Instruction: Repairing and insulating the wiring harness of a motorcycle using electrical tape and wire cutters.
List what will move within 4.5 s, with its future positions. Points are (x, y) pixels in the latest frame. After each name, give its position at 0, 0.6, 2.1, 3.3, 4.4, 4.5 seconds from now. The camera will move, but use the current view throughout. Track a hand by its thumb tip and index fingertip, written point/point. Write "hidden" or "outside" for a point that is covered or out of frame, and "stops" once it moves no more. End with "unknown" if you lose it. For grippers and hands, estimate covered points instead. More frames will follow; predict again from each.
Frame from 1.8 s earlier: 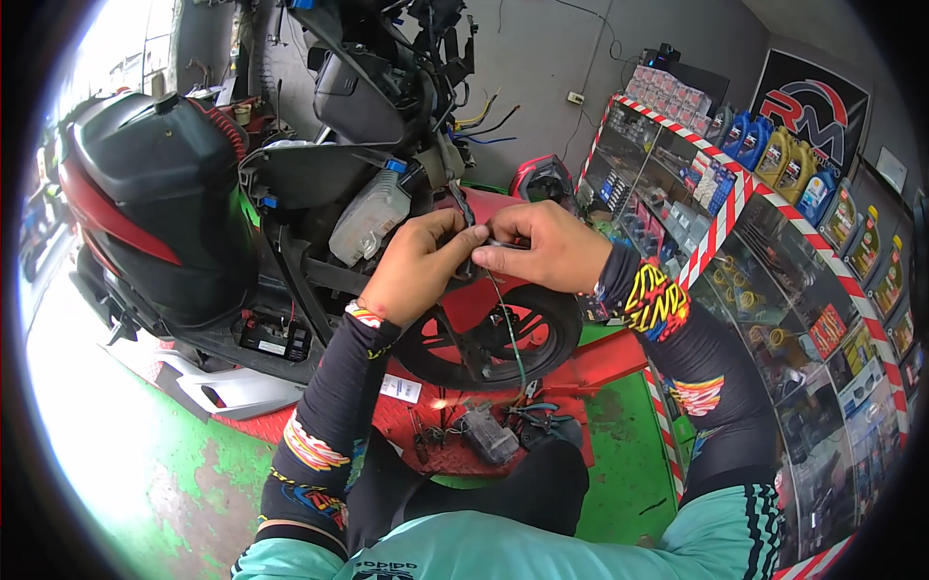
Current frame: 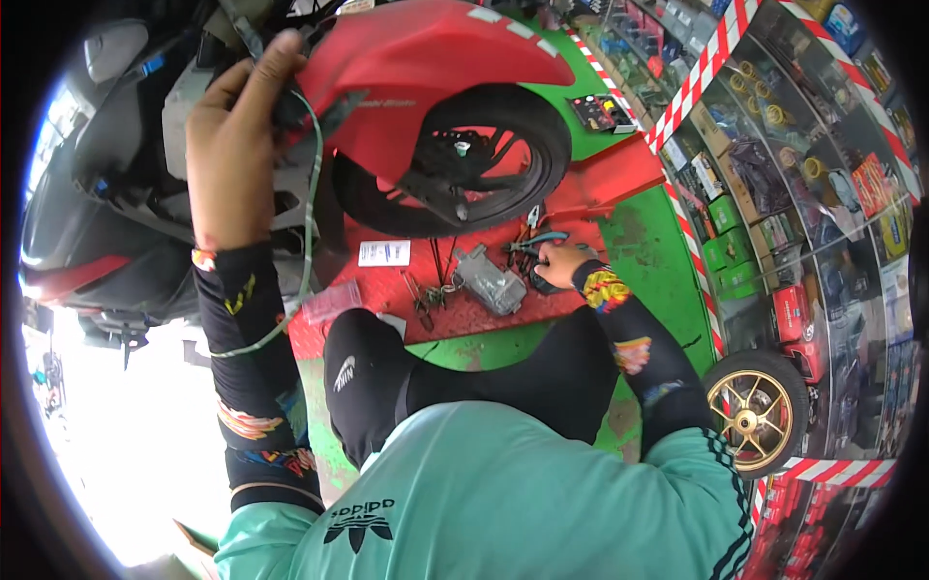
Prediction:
black wiring harness with green wire: (285, 90) (266, 96) (282, 79) (314, 105) (238, 17) (233, 18)
left hand: (286, 37)/(300, 68) (279, 127)/(268, 77) (299, 126)/(287, 76) (297, 295)/(319, 286) outside outside
right hand: (541, 268)/(548, 257) (485, 195)/(491, 186) (290, 84)/(307, 93) (324, 123)/(342, 133) (247, 9)/(245, 32) (240, 10)/(238, 34)

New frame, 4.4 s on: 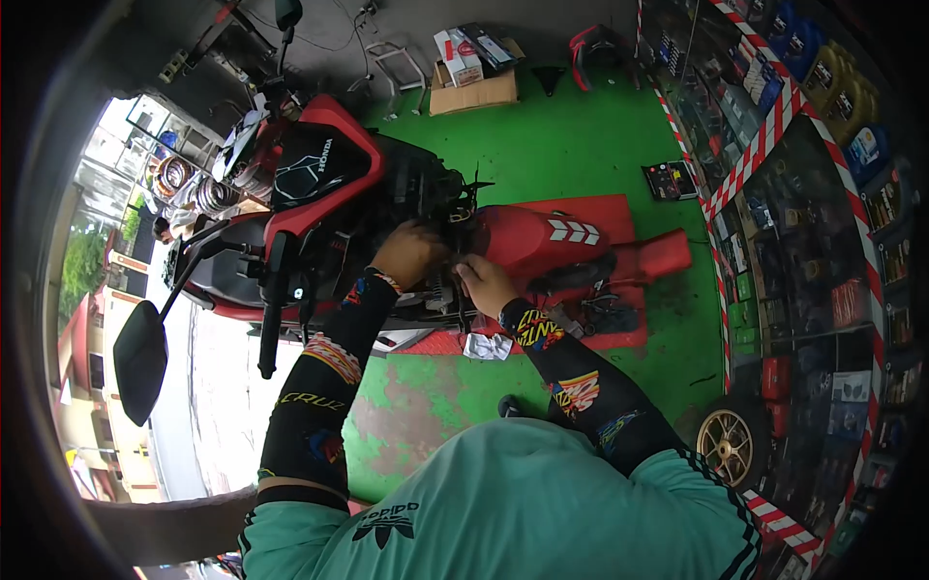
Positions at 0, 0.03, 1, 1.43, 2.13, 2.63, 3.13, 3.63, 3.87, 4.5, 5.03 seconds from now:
black wiring harness with green wire: (457, 273) (456, 274) (452, 279) (449, 286) (452, 287) (448, 280) (457, 289) (459, 282) (463, 281) (406, 316) (454, 271)
teal-handled wire cutters: hidden hidden (597, 302) (597, 302) (597, 302) (597, 302) (597, 302) (597, 302) (597, 302) (597, 302) (629, 312)
left hand: (440, 260)/(449, 252) (438, 262)/(447, 254) (442, 288)/(440, 274) (437, 293)/(429, 283) (435, 296)/(431, 284) (438, 290)/(431, 280) (435, 289)/(430, 281) (434, 273)/(442, 261) (435, 269)/(440, 261) (356, 272)/(349, 262) (428, 269)/(427, 259)
right hand: (459, 267)/(456, 268) (457, 269)/(454, 270) (450, 277)/(455, 290) (447, 288)/(458, 309) (462, 288)/(476, 307) (447, 287)/(453, 287) (491, 303)/(493, 307) (599, 368)/(598, 364) (618, 349)/(625, 342) (605, 337)/(618, 319) (625, 333)/(637, 318)

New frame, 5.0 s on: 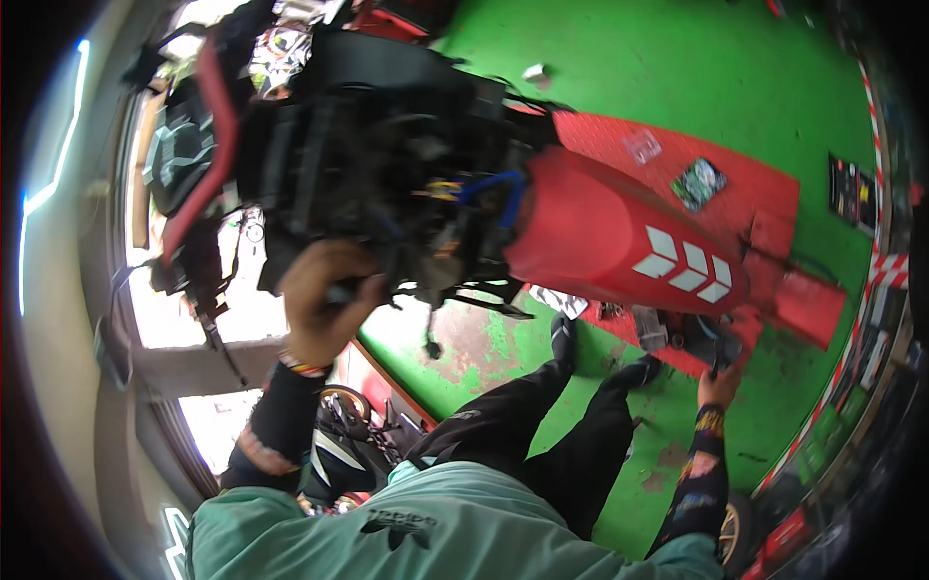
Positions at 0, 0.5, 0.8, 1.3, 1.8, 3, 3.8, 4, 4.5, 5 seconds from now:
black wiring harness with green wire: (406, 294) (350, 323) (347, 294) (332, 305) (336, 306) (325, 311) (327, 307) (336, 306) (324, 311) (347, 328)
teal-handled wire cutters: (721, 352) (541, 423) (335, 287) (317, 346) (323, 332) (324, 330) (326, 328) (331, 330) (559, 432) (336, 405)
left hand: (361, 284)/(352, 275) (347, 298)/(339, 286) (345, 301)/(343, 286) (339, 307)/(332, 286) (340, 309)/(337, 299) (319, 299)/(319, 295) (323, 300)/(320, 297) (334, 301)/(332, 296) (298, 287)/(306, 287) (386, 357)/(328, 303)
right hand: (707, 365)/(730, 354) (536, 405)/(561, 364) (342, 306)/(362, 275) (348, 315)/(366, 303) (364, 329)/(364, 283) (397, 360)/(360, 282) (402, 359)/(367, 293) (400, 365)/(377, 300) (580, 382)/(625, 328) (441, 440)/(416, 379)

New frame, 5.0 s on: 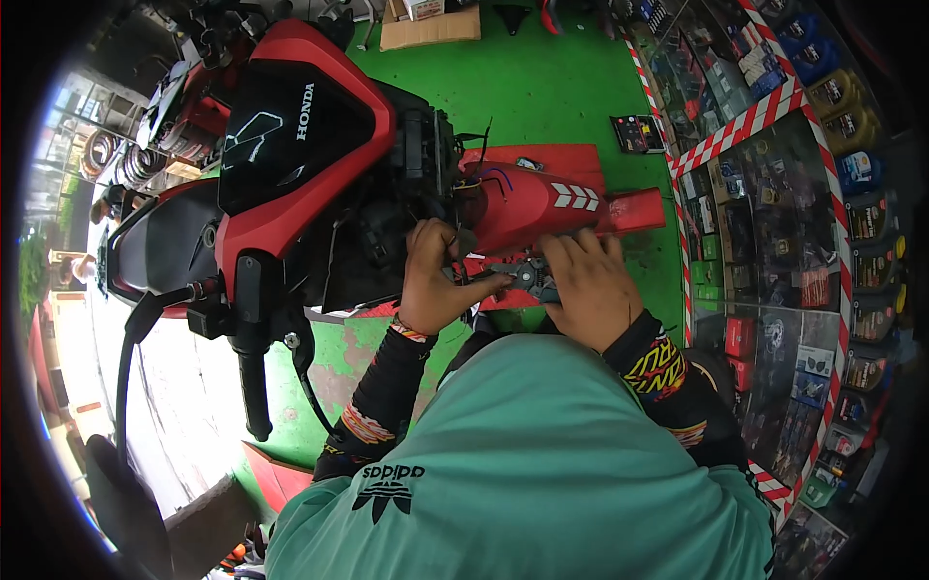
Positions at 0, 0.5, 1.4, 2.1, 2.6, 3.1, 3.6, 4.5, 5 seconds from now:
black wiring harness with green wire: (464, 270) (459, 250) (452, 244) (447, 258) (445, 264) (446, 264) (445, 264) (444, 261) (435, 258)
teal-handled wire cutters: (531, 275) (544, 266) (478, 246) (486, 252) (479, 258) (480, 259) (478, 259) (476, 257) (645, 222)
left hand: (499, 276)/(452, 252) (449, 243)/(462, 231) (449, 244)/(451, 239) (439, 263)/(435, 255) (438, 268)/(436, 259) (436, 268)/(436, 259) (438, 265)/(433, 261) (434, 263)/(419, 258) (428, 259)/(414, 258)
right hand: (557, 305)/(551, 246) (551, 286)/(560, 238) (467, 266)/(466, 214) (508, 272)/(501, 226) (507, 281)/(501, 232) (508, 282)/(500, 233) (506, 282)/(502, 234) (497, 284)/(497, 240) (627, 204)/(622, 209)

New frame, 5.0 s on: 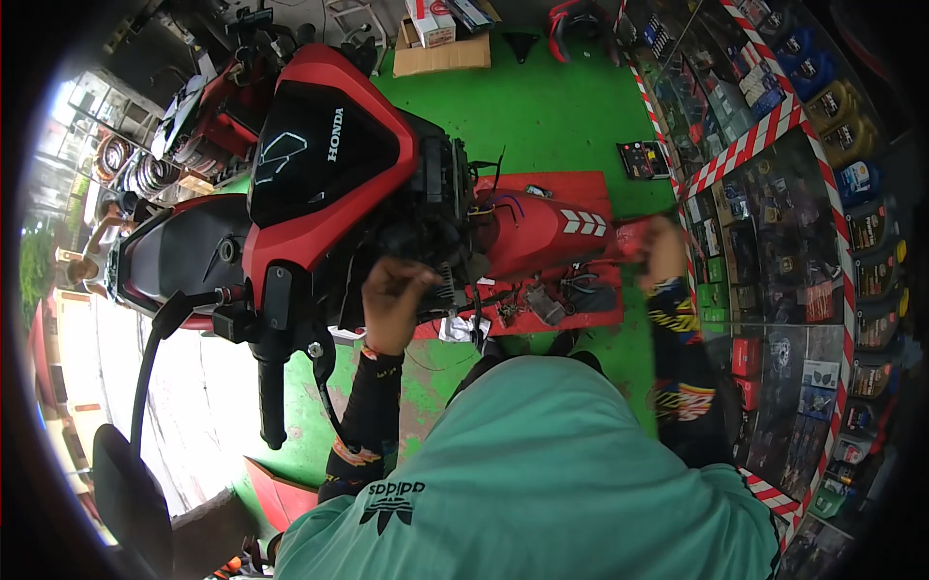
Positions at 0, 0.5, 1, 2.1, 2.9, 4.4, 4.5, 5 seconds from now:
black wiring harness with green wire: (450, 277) (476, 262) (470, 264) (459, 285) (462, 288) (465, 273) stops
teal-handled wire cutters: (649, 244) (646, 300) (604, 263) (492, 281) (494, 285) (566, 258) (539, 256) (508, 296)
left hand: (443, 277)/(430, 276) (465, 258)/(464, 255) (463, 261)/(464, 255) (450, 294)/(452, 282) (450, 295)/(450, 283) (455, 276)/(470, 266) (459, 281)/(469, 268) (457, 273)/(454, 268)
right hand: (631, 226)/(626, 232) (636, 308)/(652, 276) (593, 282)/(605, 235) (510, 306)/(498, 257) (515, 304)/(505, 260) (570, 281)/(575, 244) (542, 278)/(542, 235) (515, 324)/(520, 282)

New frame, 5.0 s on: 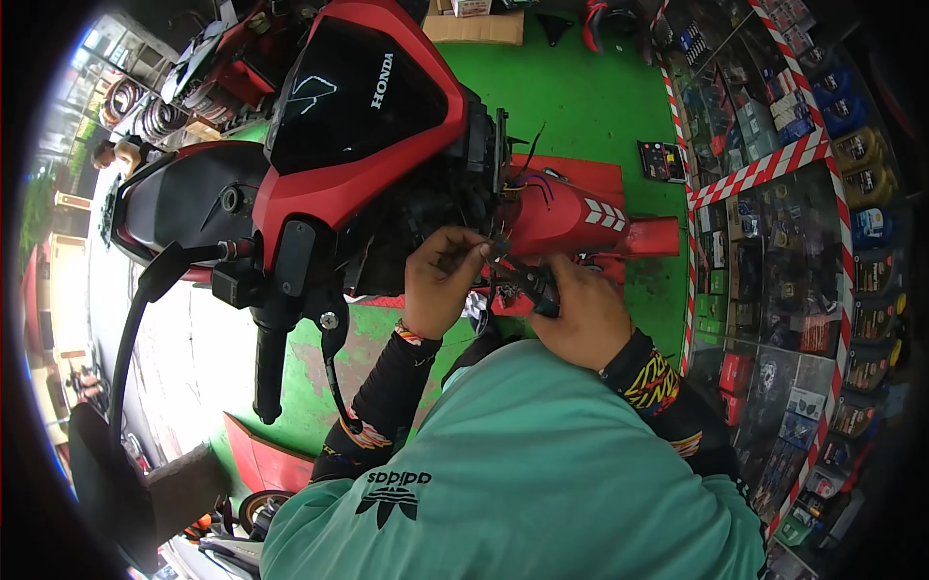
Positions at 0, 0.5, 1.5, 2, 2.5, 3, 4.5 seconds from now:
teal-handled wire cutters: (534, 283) (530, 274) (526, 272) (592, 258) (643, 301) (539, 277) (528, 272)
right hand: (538, 313)/(548, 269) (539, 302)/(547, 259) (537, 289)/(541, 250) (566, 280)/(585, 242) (629, 301)/(661, 268) (546, 310)/(545, 253) (539, 303)/(535, 247)

